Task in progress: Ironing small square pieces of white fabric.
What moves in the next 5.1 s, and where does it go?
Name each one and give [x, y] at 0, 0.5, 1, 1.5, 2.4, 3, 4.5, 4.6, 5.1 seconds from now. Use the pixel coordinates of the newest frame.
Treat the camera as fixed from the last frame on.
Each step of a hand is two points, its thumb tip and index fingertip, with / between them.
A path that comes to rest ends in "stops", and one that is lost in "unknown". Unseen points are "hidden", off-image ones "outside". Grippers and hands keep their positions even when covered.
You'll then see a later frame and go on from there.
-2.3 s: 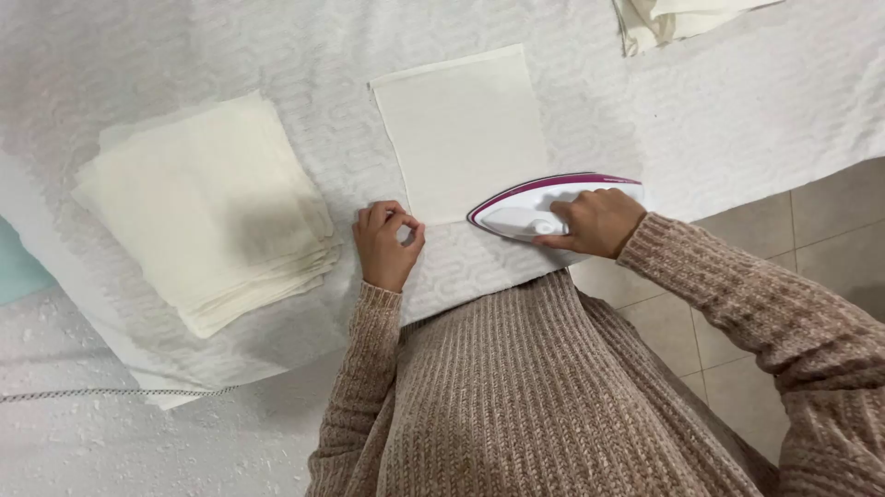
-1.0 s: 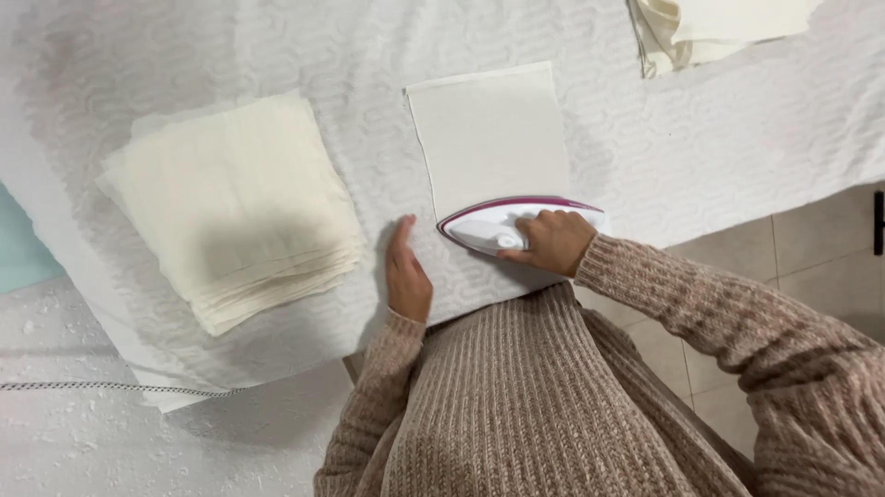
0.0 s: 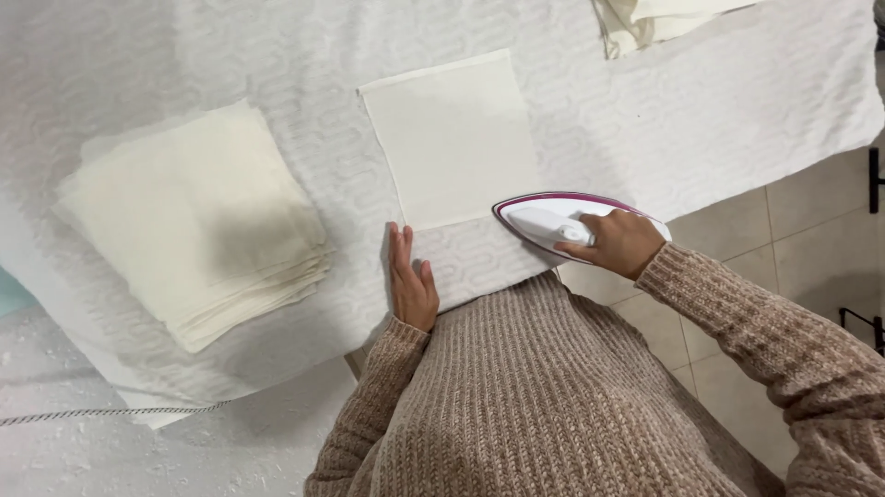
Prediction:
white and magenta iron: [574, 225] [621, 218] [527, 220] [488, 221] [589, 215] [646, 176] stops
white fabric square: [451, 139] [451, 139] [451, 139] [451, 139] [451, 139] [453, 133] outside outside hidden
left hand: [426, 258]/[400, 228] [433, 257]/[410, 229] [435, 258]/[410, 230] [401, 258]/[373, 233] [437, 169]/[416, 134] [459, 80]/[449, 51] [503, 156]/[509, 143] [412, 185]/[418, 174] [257, 216]/[251, 203]
right hand: [559, 245]/[581, 226] [614, 234]/[633, 215] [510, 248]/[529, 224] [459, 250]/[484, 224] [590, 214]/[615, 210] [583, 116]/[619, 80] outside outside [269, 216]/[257, 202]

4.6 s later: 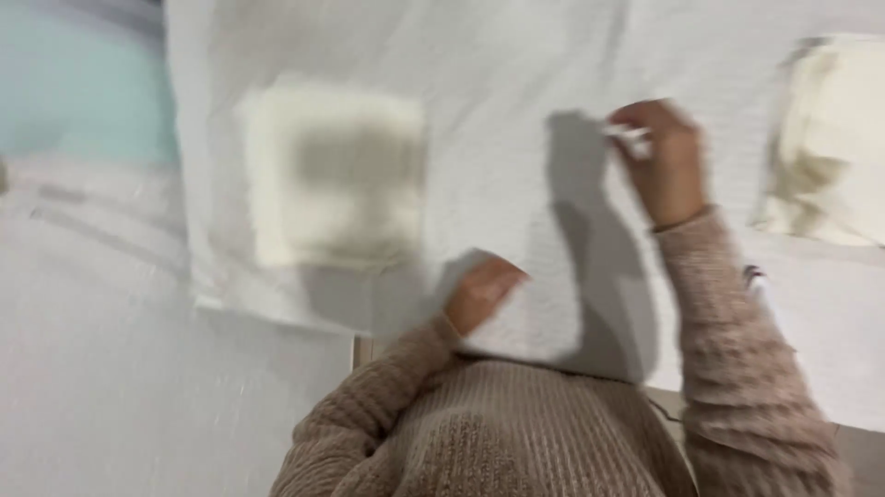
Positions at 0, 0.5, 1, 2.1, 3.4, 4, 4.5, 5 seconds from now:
white and magenta iron: [756, 286] [756, 286] [756, 286] [756, 286] [681, 370] [595, 273] [628, 293] [696, 275]
white fabric square: hidden [289, 193] [295, 208] [809, 399] [687, 335] [742, 348] stops
left hand: [514, 283]/[524, 276] [378, 245]/[380, 234] [393, 236]/[390, 229] [606, 240]/[627, 260] [567, 233]/[573, 207] [536, 226]/[534, 194] [584, 258]/[584, 221] [607, 276]/[614, 235]
right hand: [616, 141]/[613, 116] [388, 252]/[386, 238] [390, 242]/[388, 224] [620, 412]/[612, 396] [661, 372]/[681, 364] [569, 260]/[586, 270] [606, 282]/[628, 292] [678, 259]/[695, 279]

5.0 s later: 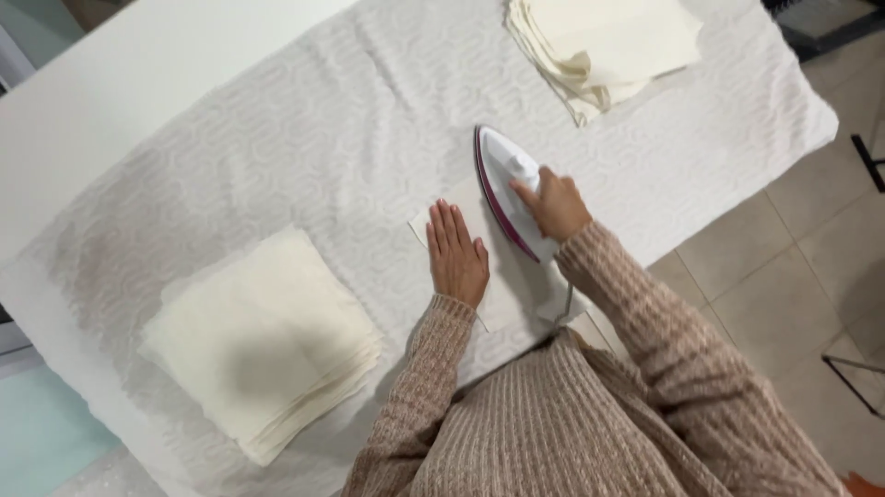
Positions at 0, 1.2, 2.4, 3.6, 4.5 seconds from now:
white and magenta iron: [516, 191] [484, 276] [548, 260] [663, 210] [663, 210]
white fabric square: [495, 251] [495, 251] [495, 251] [529, 266] [553, 290]
left hand: [478, 236]/[454, 205] [404, 261]/[359, 247] [494, 259]/[472, 230] [437, 248]/[436, 239] [448, 224]/[450, 211]
right hand: [501, 188]/[532, 191] [475, 289]/[496, 278] [535, 261]/[560, 258] [488, 220]/[471, 193] [568, 293]/[567, 289]

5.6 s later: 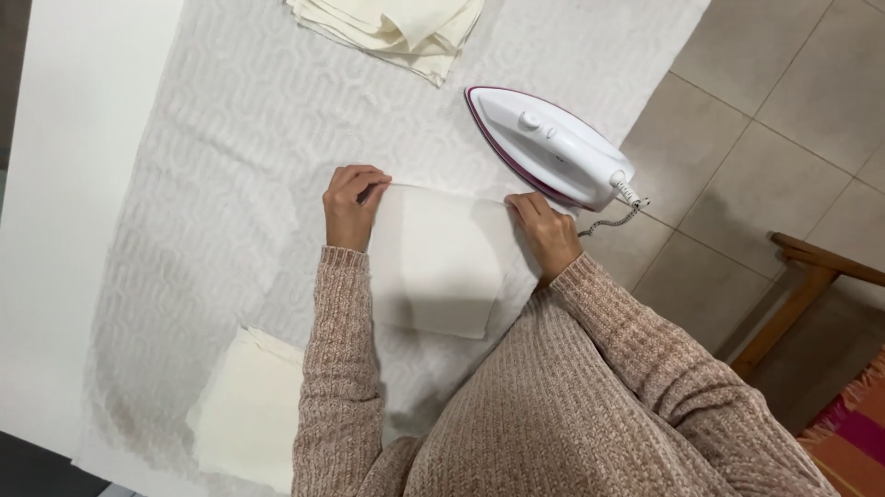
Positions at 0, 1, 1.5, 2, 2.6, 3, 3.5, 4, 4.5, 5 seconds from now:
white and magenta iron: [550, 146] [550, 146] [537, 143] [588, 235] [572, 226] [563, 225] [542, 214] [534, 213] [508, 206] [461, 192]
white fabric square: [437, 260] [421, 260] [422, 254] [422, 254] [450, 267] [455, 274] [452, 269] [442, 270] [435, 267] [433, 266]
left hand: [385, 185]/[386, 181] [508, 241]/[501, 201] [505, 241]/[505, 203] [499, 238]/[502, 202] [452, 202]/[455, 190] [452, 206]/[455, 201] [428, 194]/[433, 188] [388, 189]/[390, 186] [380, 189]/[384, 189] [367, 191]/[377, 184]
right hand: [513, 206]/[510, 197] [516, 209]/[515, 211] [525, 148]/[545, 122] [576, 247]/[591, 222] [552, 241]/[567, 221] [544, 242]/[561, 220] [524, 235]/[541, 213] [513, 234]/[532, 209] [490, 227]/[510, 203] [444, 209]/[465, 184]

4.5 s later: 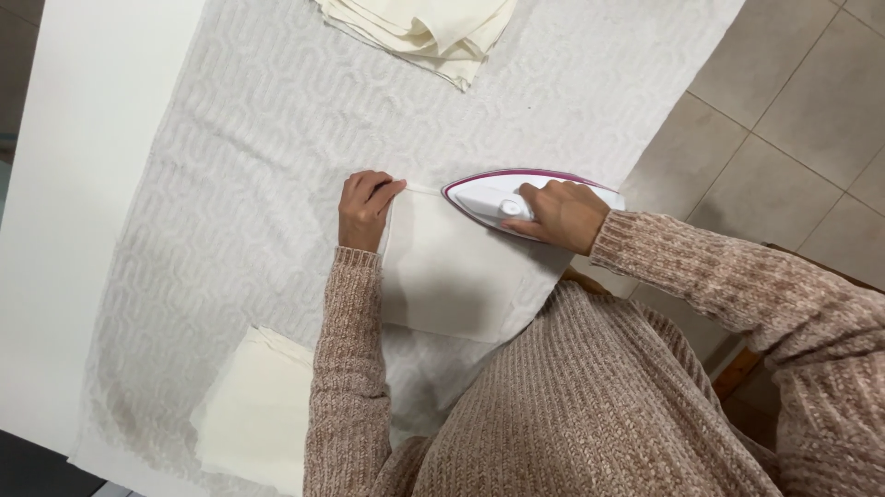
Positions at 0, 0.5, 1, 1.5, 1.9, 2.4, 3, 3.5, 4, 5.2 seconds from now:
white and magenta iron: [527, 204] [480, 188] [465, 183] [501, 191] [555, 213] [603, 231] [487, 168] [513, 152] [572, 93] [572, 93]
white fabric square: [452, 262] [450, 260] [465, 256] [465, 256] [465, 256] [465, 256] [465, 256] [461, 218] [461, 229] [366, 214]
left hand: [399, 184]/[402, 184] [385, 185]/[395, 178] [358, 205]/[337, 167] [435, 208]/[393, 178] [444, 205]/[407, 178] [446, 205]/[408, 178] [403, 205]/[353, 186] [425, 165]/[385, 156] [439, 187]/[423, 174] [304, 231]/[284, 224]
right hand: [508, 225]/[527, 202] [461, 205]/[483, 182] [442, 200]/[465, 178] [479, 205]/[501, 181] [535, 222]/[554, 204] [588, 235]/[608, 223] [465, 184]/[489, 160] [491, 163]/[513, 139] [486, 178]/[476, 111] [357, 127]/[344, 116]

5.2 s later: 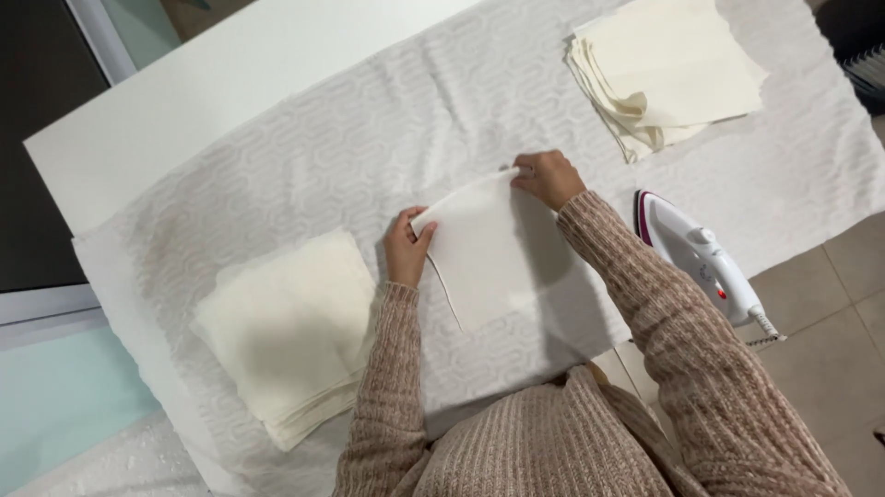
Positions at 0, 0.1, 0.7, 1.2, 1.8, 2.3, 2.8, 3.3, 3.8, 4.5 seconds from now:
white and magenta iron: [696, 258] [696, 258] [696, 258] [696, 258] [696, 258] [696, 258] [696, 258] [696, 258] [696, 258] [649, 310]
white fabric square: [495, 246] [489, 241] [497, 224] [488, 248] [492, 258] [489, 253] [484, 256] stops
left hand: [431, 224]/[420, 208] [428, 217]/[416, 201] [543, 318]/[542, 286] [547, 310]/[541, 294] [556, 318]/[545, 303] [550, 313]/[543, 303] [556, 304]/[551, 291] [552, 295]/[553, 292] [549, 296]/[557, 296] [553, 298]/[559, 296]
right hand: [516, 182]/[513, 169] [513, 176]/[510, 159] [564, 293]/[560, 277] [552, 294]/[551, 293] [551, 305]/[556, 300] [582, 311]/[585, 292] [567, 292]/[569, 286] [564, 292]/[572, 287] [569, 293]/[574, 276] [647, 320]/[670, 306]

